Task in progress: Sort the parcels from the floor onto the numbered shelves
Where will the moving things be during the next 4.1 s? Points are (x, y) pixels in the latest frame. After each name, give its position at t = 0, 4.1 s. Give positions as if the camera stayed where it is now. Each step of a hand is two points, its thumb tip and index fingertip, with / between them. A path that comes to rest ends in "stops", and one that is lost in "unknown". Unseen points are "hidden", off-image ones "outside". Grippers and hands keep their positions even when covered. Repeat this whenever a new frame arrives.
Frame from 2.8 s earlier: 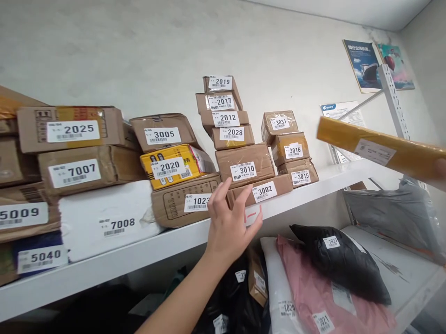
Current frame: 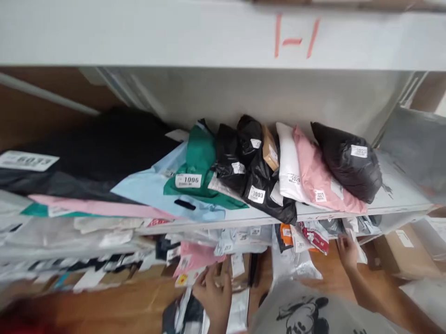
left hand: (223, 269)/(219, 261) (261, 228)/(263, 232)

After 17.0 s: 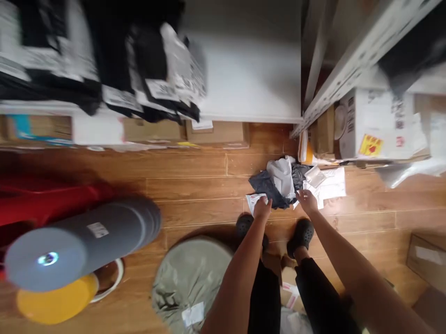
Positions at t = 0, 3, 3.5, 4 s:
dark gray mailer bunched with a white mailer: (272, 186) hidden hidden (222, 188)
small dark plastic mailer with white label: (300, 175) (281, 190) (237, 197) (187, 204)

